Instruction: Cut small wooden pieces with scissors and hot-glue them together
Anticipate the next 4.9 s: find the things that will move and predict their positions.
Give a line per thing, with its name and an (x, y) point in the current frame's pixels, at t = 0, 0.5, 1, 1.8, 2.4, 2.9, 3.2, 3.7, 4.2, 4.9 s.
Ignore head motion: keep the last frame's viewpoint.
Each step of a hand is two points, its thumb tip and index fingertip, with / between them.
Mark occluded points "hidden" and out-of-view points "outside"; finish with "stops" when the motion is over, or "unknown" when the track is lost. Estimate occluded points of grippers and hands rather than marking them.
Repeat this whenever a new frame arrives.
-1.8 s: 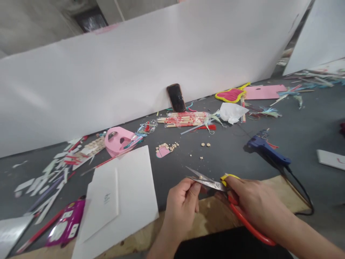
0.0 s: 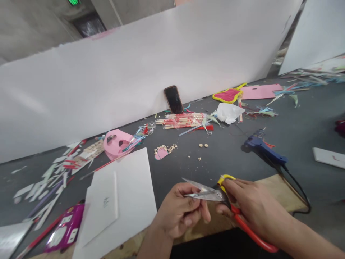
red and yellow handled scissors: (224, 197) (223, 191) (222, 193) (224, 194) (220, 189) (214, 174) (213, 171) (214, 168) (216, 168) (218, 174)
left hand: (204, 194)/(204, 204) (194, 185)/(201, 188) (198, 185)/(202, 190) (200, 187)/(201, 196) (199, 179)/(205, 188) (194, 157)/(198, 168) (193, 155)/(199, 164) (200, 158)/(202, 167) (197, 159)/(201, 168) (200, 161)/(203, 174)
right hand: (218, 200)/(229, 200) (212, 195)/(227, 196) (213, 196)/(227, 199) (215, 197)/(228, 200) (209, 195)/(222, 193) (205, 176)/(215, 180) (204, 171)/(214, 178) (207, 172)/(217, 171) (207, 175)/(219, 172) (209, 175)/(219, 177)

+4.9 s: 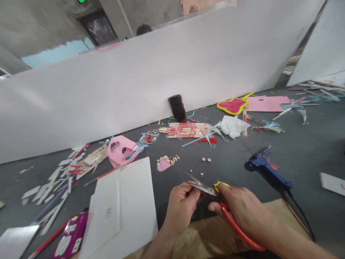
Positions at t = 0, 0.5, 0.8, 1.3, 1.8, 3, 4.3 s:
red and yellow handled scissors: (219, 196) (218, 191) (220, 195) (221, 197) (221, 198) (223, 196) (227, 201)
left hand: (202, 184)/(205, 197) (199, 183)/(201, 191) (203, 191)/(208, 198) (200, 186)/(204, 190) (204, 190)/(209, 197) (204, 185)/(207, 190) (214, 209)/(214, 211)
right hand: (210, 198)/(220, 199) (211, 201)/(222, 194) (215, 202)/(220, 194) (214, 199)/(223, 200) (214, 202)/(221, 201) (215, 197)/(227, 200) (221, 207)/(227, 199)

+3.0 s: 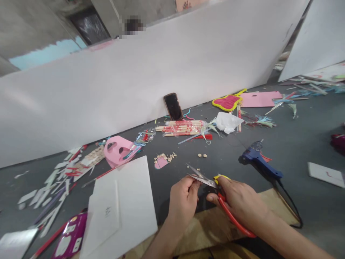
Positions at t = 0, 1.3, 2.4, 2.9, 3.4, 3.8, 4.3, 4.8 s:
left hand: (199, 179)/(203, 184) (208, 200)/(209, 202) (202, 184)/(202, 188) (206, 197)/(206, 197) (200, 178)/(205, 183) (205, 184)/(205, 188) (201, 182)/(203, 186) (201, 184)/(203, 191)
right hand: (211, 190)/(222, 193) (216, 199)/(222, 191) (213, 196)/(221, 189) (215, 198)/(221, 191) (214, 190)/(223, 190) (214, 193)/(222, 191) (210, 196)/(222, 191) (211, 197)/(220, 189)

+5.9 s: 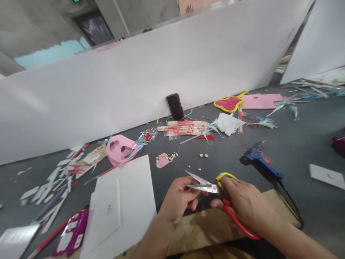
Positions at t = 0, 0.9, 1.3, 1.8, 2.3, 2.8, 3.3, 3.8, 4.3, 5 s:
red and yellow handled scissors: (220, 191) (222, 188) (223, 189) (223, 189) (224, 194) (223, 190) (234, 188) (242, 190) (229, 188) (223, 188)
thin wooden stick: hidden hidden hidden hidden hidden hidden (190, 167) (201, 167) (201, 177) hidden
left hand: (204, 188)/(206, 192) (205, 183)/(206, 187) (201, 182)/(205, 188) (202, 182)/(204, 184) (204, 183)/(205, 192) (201, 179)/(203, 187) (191, 167)/(192, 167) (203, 165)/(202, 169) (209, 175)/(207, 175) (203, 177)/(202, 178)
right hand: (212, 200)/(221, 190) (214, 195)/(223, 189) (213, 196)/(223, 188) (213, 195)/(225, 192) (214, 200)/(223, 195) (215, 200)/(224, 192) (227, 192)/(234, 193) (232, 191)/(242, 196) (221, 191)/(232, 193) (215, 193)/(227, 195)

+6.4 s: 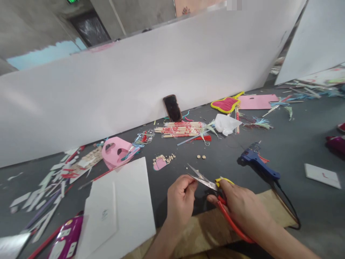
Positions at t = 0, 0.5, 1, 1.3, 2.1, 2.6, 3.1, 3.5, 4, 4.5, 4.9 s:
red and yellow handled scissors: (218, 191) (219, 188) (217, 191) (216, 189) (214, 192) (205, 186) (201, 181) (208, 181) (213, 180) (230, 173) (230, 174)
thin wooden stick: hidden hidden hidden hidden (189, 180) (183, 175) (182, 174) (182, 172) (186, 174) (178, 170) (178, 180)
left hand: (196, 180)/(201, 186) (199, 181)/(200, 181) (195, 181)/(199, 189) (194, 182)/(198, 181) (190, 182)/(196, 181) (182, 177)/(189, 175) (182, 175)/(188, 181) (183, 176)/(190, 171) (186, 176)/(191, 175) (178, 171)/(182, 168) (178, 157)/(179, 155)
right hand: (212, 192)/(222, 196) (213, 191)/(223, 196) (211, 192)/(220, 194) (212, 191)/(222, 196) (206, 195)/(216, 200) (194, 185)/(211, 198) (193, 171)/(202, 200) (199, 187)/(211, 187) (205, 184)/(219, 186) (231, 182)/(236, 179) (231, 183)/(236, 183)

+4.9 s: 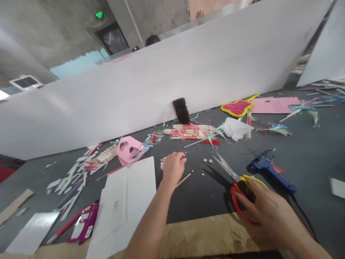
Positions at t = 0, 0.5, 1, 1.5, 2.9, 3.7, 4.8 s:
red and yellow handled scissors: (238, 181) (239, 183) (229, 188) (222, 194) (223, 203) (226, 203) (229, 203)
tiny cut wooden piece: (185, 153) (191, 160) (197, 168) (189, 170) (189, 172) (190, 175) (193, 182)
left hand: (184, 159)/(185, 157) (189, 152)/(190, 153) (197, 163)/(195, 164) (195, 170)/(190, 165) (191, 174)/(183, 166) (193, 177)/(181, 171) (194, 180)/(182, 174)
right hand: (238, 191)/(244, 191) (241, 193)/(245, 190) (228, 198)/(230, 192) (223, 203)/(227, 194) (224, 212)/(225, 215) (230, 212)/(228, 204) (234, 210)/(231, 205)

